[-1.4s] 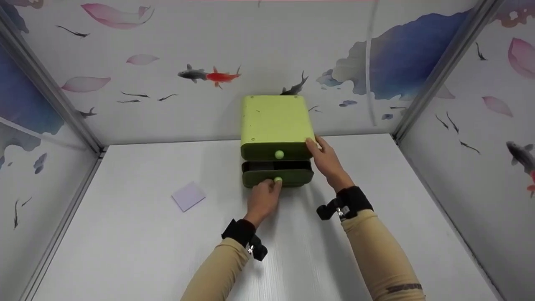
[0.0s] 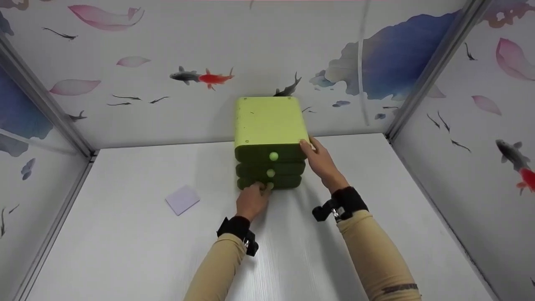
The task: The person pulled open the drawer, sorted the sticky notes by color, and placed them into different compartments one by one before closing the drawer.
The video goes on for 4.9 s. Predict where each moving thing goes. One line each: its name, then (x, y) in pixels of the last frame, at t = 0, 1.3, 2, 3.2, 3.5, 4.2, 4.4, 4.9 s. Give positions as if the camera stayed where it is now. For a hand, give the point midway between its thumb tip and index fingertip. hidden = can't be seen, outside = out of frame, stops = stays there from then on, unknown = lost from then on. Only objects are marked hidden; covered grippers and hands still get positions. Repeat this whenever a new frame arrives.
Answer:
green bottom drawer with round knob: (270, 182) (270, 183) (270, 186) (273, 203) stops
left hand: (272, 188) (275, 191) (277, 194) (281, 229) (280, 231) (252, 243) (239, 238) (207, 197)
right hand: (308, 137) (301, 164) stops

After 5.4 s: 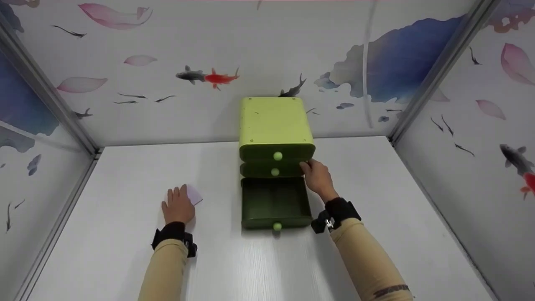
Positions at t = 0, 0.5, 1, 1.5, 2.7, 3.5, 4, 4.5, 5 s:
lavender sticky note pad: (189, 196) (191, 201) (194, 202) (198, 197) (248, 190) (266, 201) stops
left hand: (192, 193) (193, 197) (195, 194) (202, 188) (252, 183) (272, 192) (267, 194) (267, 191) (277, 207)

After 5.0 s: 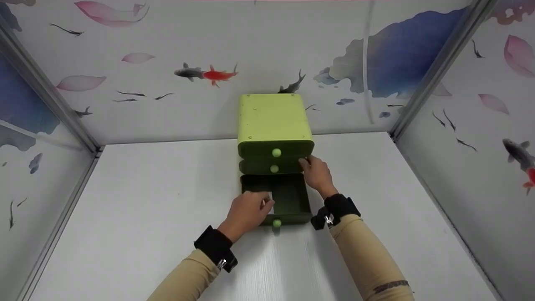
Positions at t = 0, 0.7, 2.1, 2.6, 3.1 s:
green bottom drawer with round knob: (277, 200) (276, 200) (275, 193) (273, 185) (272, 181)
left hand: (276, 204) (275, 232) (280, 216) (278, 200) (277, 191)

